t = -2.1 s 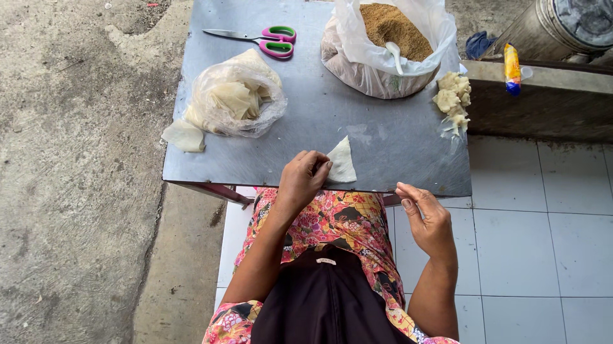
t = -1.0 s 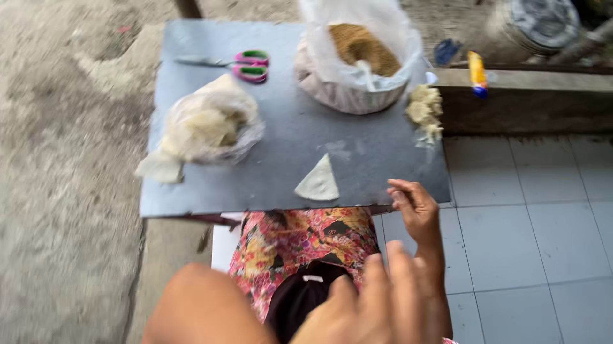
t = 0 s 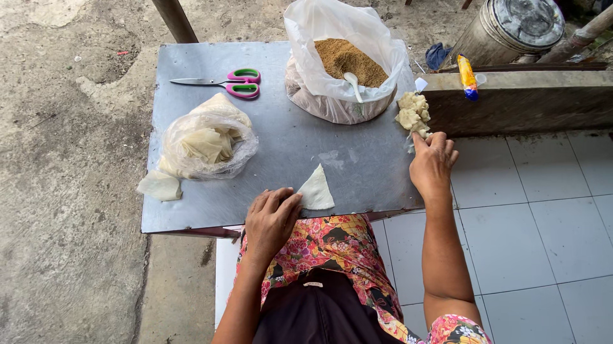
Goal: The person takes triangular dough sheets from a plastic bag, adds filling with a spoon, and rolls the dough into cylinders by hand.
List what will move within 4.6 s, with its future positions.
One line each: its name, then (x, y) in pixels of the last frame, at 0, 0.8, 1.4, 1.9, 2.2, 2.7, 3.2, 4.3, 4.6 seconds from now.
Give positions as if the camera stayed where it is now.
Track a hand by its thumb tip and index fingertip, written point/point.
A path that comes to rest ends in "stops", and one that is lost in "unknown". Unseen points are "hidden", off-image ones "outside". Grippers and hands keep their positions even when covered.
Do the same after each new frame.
white plastic spoon: (353, 85) (353, 85) (353, 85) (353, 85) (353, 85) (353, 85) (352, 87) (371, 82) (350, 148)
right hand: (420, 149)/(412, 135) (339, 186)/(319, 170) (342, 184)/(317, 174) (419, 158)/(407, 143) (411, 169)/(426, 153) (418, 179)/(425, 176) (358, 115)/(355, 98) (393, 89)/(388, 84) (379, 150)/(372, 145)

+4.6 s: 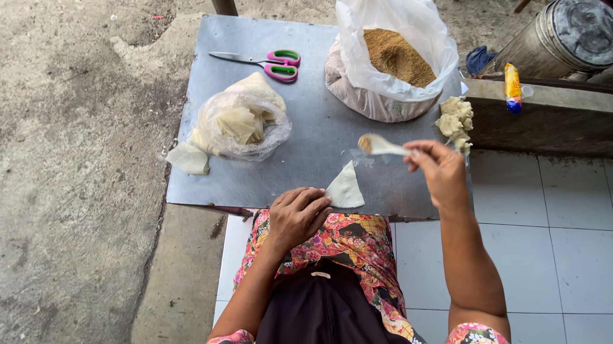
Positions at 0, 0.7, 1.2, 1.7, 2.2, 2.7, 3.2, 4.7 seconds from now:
white plastic spoon: (386, 147) (353, 193) (415, 120) (403, 81) stops
left hand: (330, 208)/(326, 198) (317, 201)/(316, 194) (316, 199)/(316, 195) (323, 200)/(322, 194) (329, 203)/(330, 193) (331, 203)/(332, 194) (336, 205)/(337, 197) (340, 209)/(338, 196)
right hand: (415, 152)/(408, 146) (380, 203)/(371, 200) (440, 140)/(443, 137) (424, 122)/(433, 97) (361, 211)/(361, 199) (356, 207)/(359, 196) (355, 203)/(355, 194) (346, 201)/(345, 193)

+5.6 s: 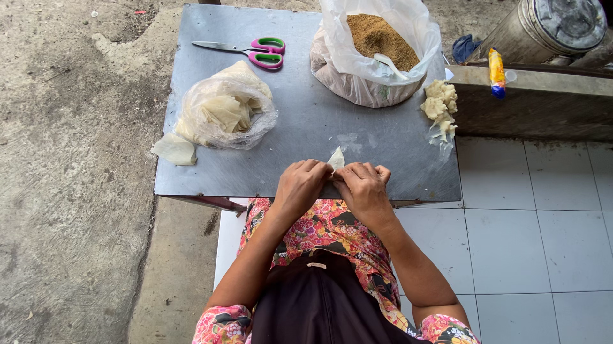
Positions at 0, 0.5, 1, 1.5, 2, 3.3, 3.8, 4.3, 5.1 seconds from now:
left hand: (327, 177)/(328, 170) (329, 177)/(324, 171) (330, 174)/(326, 168) (329, 174)/(325, 170) (330, 171)/(328, 166) (329, 169)/(329, 164) (332, 164)/(327, 160) (330, 167)/(328, 160) (333, 161)/(329, 156)
right hand: (337, 182)/(338, 174) (337, 180)/(337, 168) (336, 179)/(339, 168) (336, 176)/(336, 167) (334, 175)/(335, 170) (337, 173)/(338, 164) (337, 170)/(339, 161) (339, 168)/(339, 162) (339, 165)/(339, 158)

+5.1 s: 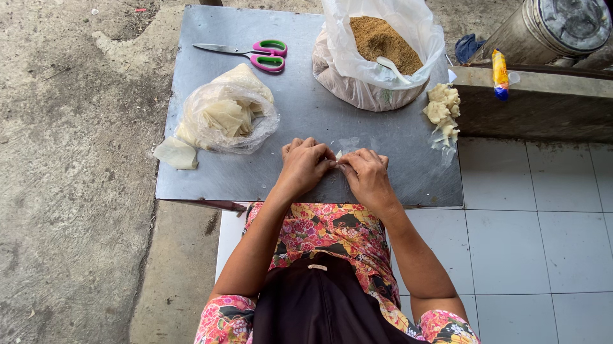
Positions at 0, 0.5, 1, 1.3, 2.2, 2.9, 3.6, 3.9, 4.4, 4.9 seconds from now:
left hand: (334, 163)/(330, 159) (334, 160)/(329, 155) (333, 160)/(330, 154) (332, 156)/(328, 151) (334, 155)/(331, 147) (337, 157)/(334, 153) (332, 151)/(335, 148) (339, 159)/(339, 147) (336, 155)/(334, 142) (326, 153)/(325, 145)
right hand: (341, 168)/(340, 161) (340, 167)/(340, 160) (341, 166)/(342, 159) (342, 161)/(342, 155) (352, 161)/(345, 145) (344, 159)/(344, 142) (348, 157)/(349, 141) (349, 156)/(348, 142) (343, 156)/(346, 141) (413, 152)/(410, 139)

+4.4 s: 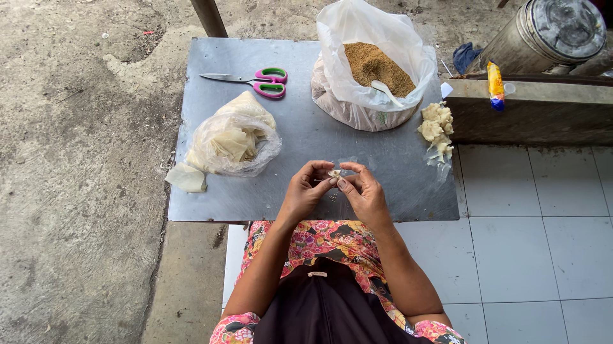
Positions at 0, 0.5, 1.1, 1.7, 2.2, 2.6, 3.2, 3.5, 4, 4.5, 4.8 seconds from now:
triangular dough sheet: (336, 175) (328, 177) (331, 179) (338, 190) (334, 191) (334, 190) (330, 192) (330, 194) (335, 196) (335, 198) (333, 219)
left hand: (333, 179)/(332, 166) (325, 177)/(324, 169) (328, 179)/(325, 168) (334, 191)/(331, 178) (330, 193)/(327, 181) (330, 194)/(330, 185) (329, 195)/(330, 185) (329, 196)/(326, 187) (330, 200)/(329, 191) (328, 201)/(326, 193) (325, 222)/(324, 216)
right hand: (340, 181)/(343, 166) (408, 173)/(405, 161) (434, 179)/(423, 166) (357, 193)/(337, 181) (366, 193)/(352, 181) (342, 197)/(339, 187) (339, 195)/(333, 187) (336, 201)/(330, 186) (335, 204)/(331, 192) (334, 206)/(343, 192) (348, 202)/(356, 187)

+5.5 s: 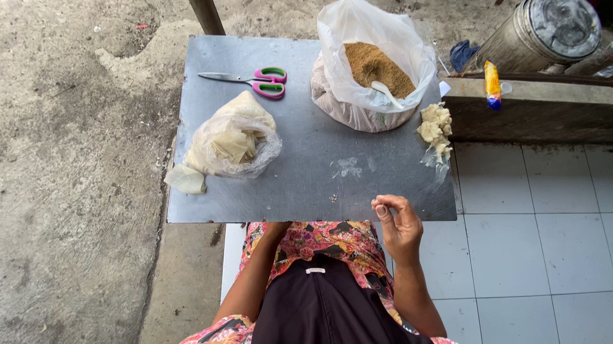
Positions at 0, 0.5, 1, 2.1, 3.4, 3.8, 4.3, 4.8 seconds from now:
triangular dough sheet: hidden hidden hidden hidden (234, 138) (237, 140) (291, 160) (306, 179)
left hand: (299, 207)/(298, 203) (303, 259)/(307, 243) (261, 193)/(255, 187) (276, 230)/(273, 224) (232, 150)/(241, 139) (239, 141)/(233, 137) (290, 150)/(287, 138) (300, 170)/(294, 165)
right hand: (378, 208)/(379, 202) (375, 208)/(376, 200) (366, 208)/(367, 199) (363, 213)/(367, 210) (390, 219)/(396, 213) (385, 219)/(388, 213) (382, 215)/(384, 211) (381, 215)/(382, 210)

